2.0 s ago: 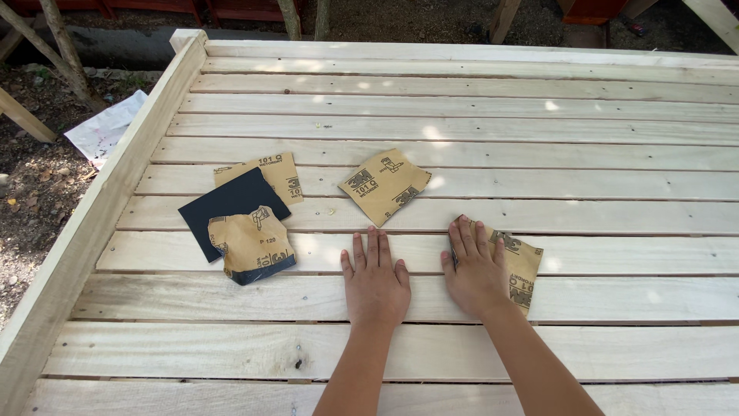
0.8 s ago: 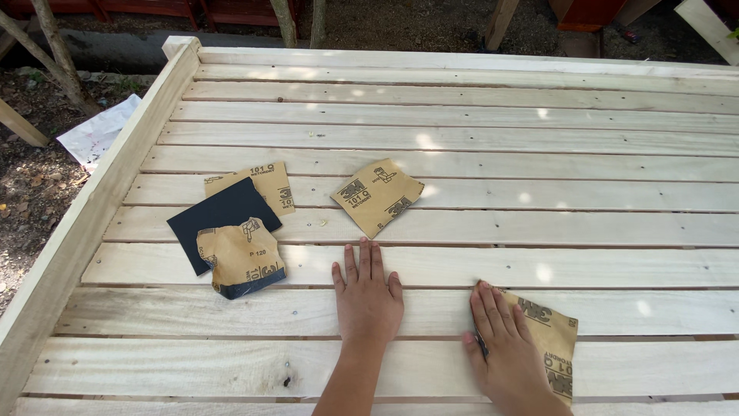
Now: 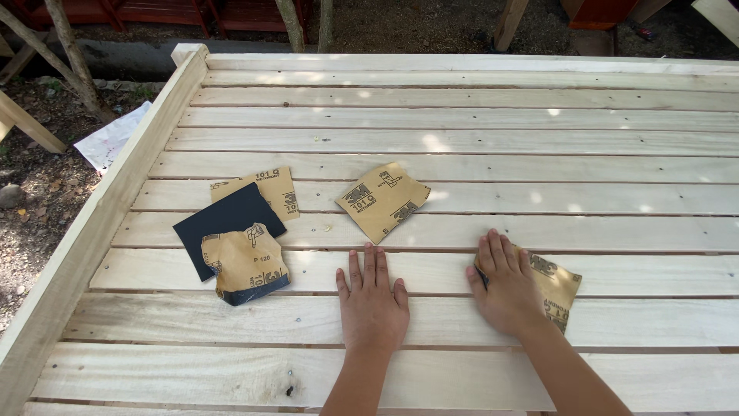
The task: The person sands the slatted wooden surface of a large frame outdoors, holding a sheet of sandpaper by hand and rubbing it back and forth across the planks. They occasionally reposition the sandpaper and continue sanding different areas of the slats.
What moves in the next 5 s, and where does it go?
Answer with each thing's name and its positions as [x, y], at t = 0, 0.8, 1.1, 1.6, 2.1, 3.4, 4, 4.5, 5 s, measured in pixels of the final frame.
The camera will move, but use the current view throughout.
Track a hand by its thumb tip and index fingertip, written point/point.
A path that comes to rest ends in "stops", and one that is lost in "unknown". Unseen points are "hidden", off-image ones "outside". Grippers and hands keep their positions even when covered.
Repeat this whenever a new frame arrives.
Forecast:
folded tan sandpaper sheet: [535, 290] [516, 240] [537, 313] [520, 223] [514, 297] [516, 308] [485, 254] stops
left hand: [399, 280]/[376, 249] [396, 280]/[373, 249] [396, 278]/[374, 246] [393, 276]/[370, 244] [400, 279]/[386, 246] [404, 279]/[380, 247] [410, 262]/[388, 230] stops
right hand: [470, 269]/[485, 237] [458, 225]/[473, 198] [470, 307]/[481, 268] [461, 204]/[476, 179] [448, 290]/[459, 252] [470, 296]/[481, 265] [435, 245]/[442, 215] stops

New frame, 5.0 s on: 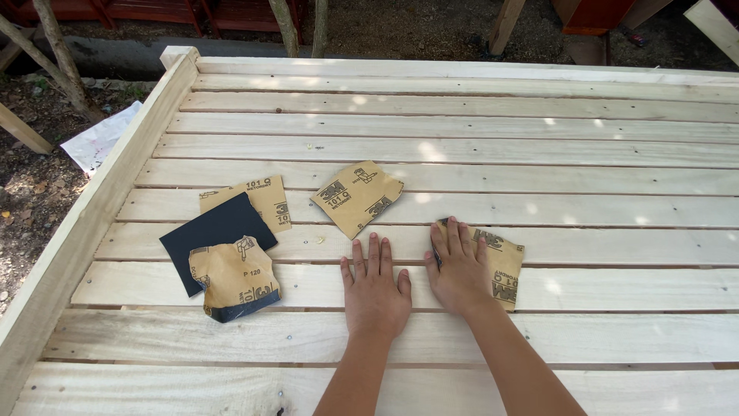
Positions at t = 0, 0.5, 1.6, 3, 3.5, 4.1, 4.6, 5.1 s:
folded tan sandpaper sheet: [482, 263] [477, 272] [484, 305] [467, 364] [463, 344] [457, 311] [457, 340] [454, 347]
left hand: [403, 271]/[383, 240] [403, 269]/[382, 238] [395, 311]/[380, 273] [382, 326]/[369, 287] [358, 322]/[341, 283] stops
right hand: [426, 255]/[434, 224] [420, 262]/[430, 229] [426, 291]/[437, 256] [406, 351]/[413, 308] [404, 333]/[418, 293] [404, 300]/[413, 266] [400, 326]/[412, 286] [397, 338]/[408, 298]

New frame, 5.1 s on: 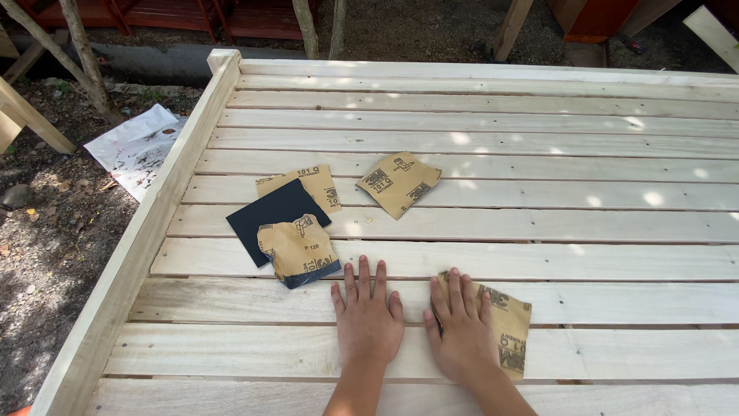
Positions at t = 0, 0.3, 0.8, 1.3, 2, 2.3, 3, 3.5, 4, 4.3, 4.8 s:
folded tan sandpaper sheet: [484, 324] [475, 301] [472, 305] [469, 289] [487, 310] [487, 303] [459, 280] [436, 271] [415, 268] [411, 269] [413, 278]
left hand: [395, 295]/[379, 262] [395, 294]/[380, 261] [394, 293]/[379, 261] [395, 293]/[381, 260] [393, 293]/[378, 262] [393, 293]/[378, 262] [383, 295]/[367, 262] [356, 295]/[336, 265] [364, 301]/[371, 280] [384, 306]/[381, 304] [353, 292]/[337, 272]
right hand: [430, 316]/[438, 281] [421, 289]/[436, 257] [416, 292]/[431, 258] [415, 279]/[430, 247] [437, 302]/[447, 268] [435, 298]/[446, 264] [409, 272]/[421, 241] [388, 264]/[388, 239] [392, 310]/[376, 290] [408, 326]/[400, 275] [384, 307]/[392, 272]

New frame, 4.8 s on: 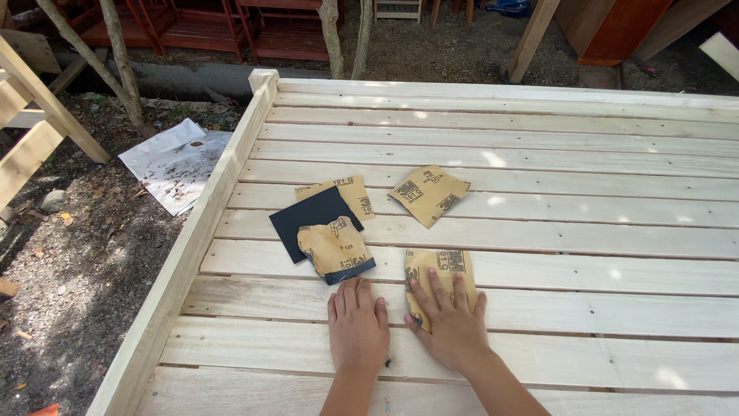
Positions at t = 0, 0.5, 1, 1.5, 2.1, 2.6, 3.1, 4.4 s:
folded tan sandpaper sheet: [441, 289] [425, 281] [433, 305] [432, 324] [431, 310] [431, 335] [427, 337] [422, 305]
crumpled tan sandpaper with dark edge: [336, 250] [336, 250] [336, 250] [336, 250] [336, 250] [322, 244] [322, 228] [323, 200]
black sandpaper sheet: [314, 216] [314, 216] [314, 216] [314, 216] [314, 216] [310, 209] [307, 198] [305, 179]
left hand: [384, 300]/[367, 280] [386, 294]/[364, 267] [383, 296]/[367, 270] [380, 294]/[365, 268] [380, 305]/[374, 278] [373, 290]/[358, 262] [372, 275]/[362, 246] [371, 286]/[360, 265]
right hand: [413, 316]/[420, 283] [397, 303]/[402, 270] [393, 321]/[400, 278] [393, 342]/[396, 298] [393, 328]/[394, 289] [395, 359]/[397, 316] [391, 362]/[391, 317] [387, 327]/[387, 288]

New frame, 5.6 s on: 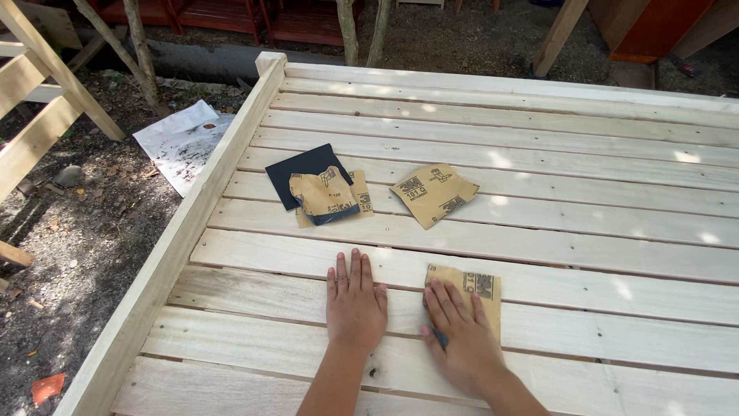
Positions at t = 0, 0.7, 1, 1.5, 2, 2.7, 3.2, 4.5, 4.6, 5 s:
folded tan sandpaper sheet: [462, 309] [465, 252] [468, 233] [473, 314] [524, 265] [498, 256] [402, 244] [535, 258] [476, 246] [513, 251]
left hand: [382, 285]/[363, 257] [409, 295]/[387, 263] [408, 291]/[388, 260] [408, 293]/[388, 261] [403, 289]/[385, 261] [383, 279]/[359, 254] [382, 277]/[360, 253] [387, 278]/[367, 254] stops
right hand: [426, 329]/[430, 292] [426, 305]/[446, 258] [425, 247]/[441, 218] [437, 336]/[442, 292] [513, 284]/[509, 266] [489, 268]/[488, 256] [387, 262]/[387, 255] [521, 279]/[512, 265] [470, 275]/[457, 262] [499, 269]/[491, 260]

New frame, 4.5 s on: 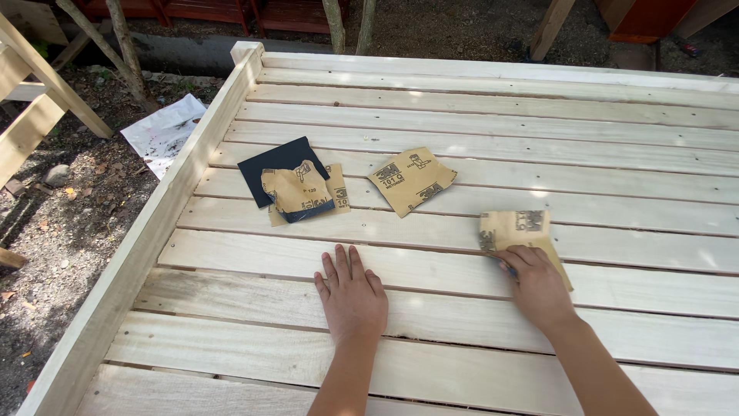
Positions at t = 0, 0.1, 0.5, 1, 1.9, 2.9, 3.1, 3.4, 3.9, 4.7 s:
folded tan sandpaper sheet: [521, 247] [460, 236] [498, 240] [526, 243] [471, 238] [485, 242] [512, 243] [418, 231] [472, 234] [491, 240]
right hand: [506, 269]/[497, 255] [455, 266]/[441, 254] [484, 259]/[476, 251] [511, 261]/[504, 250] [465, 272]/[447, 253] [476, 270]/[459, 252] [498, 270]/[480, 254] [412, 263]/[399, 251] [467, 264]/[453, 251] [480, 268]/[469, 255]

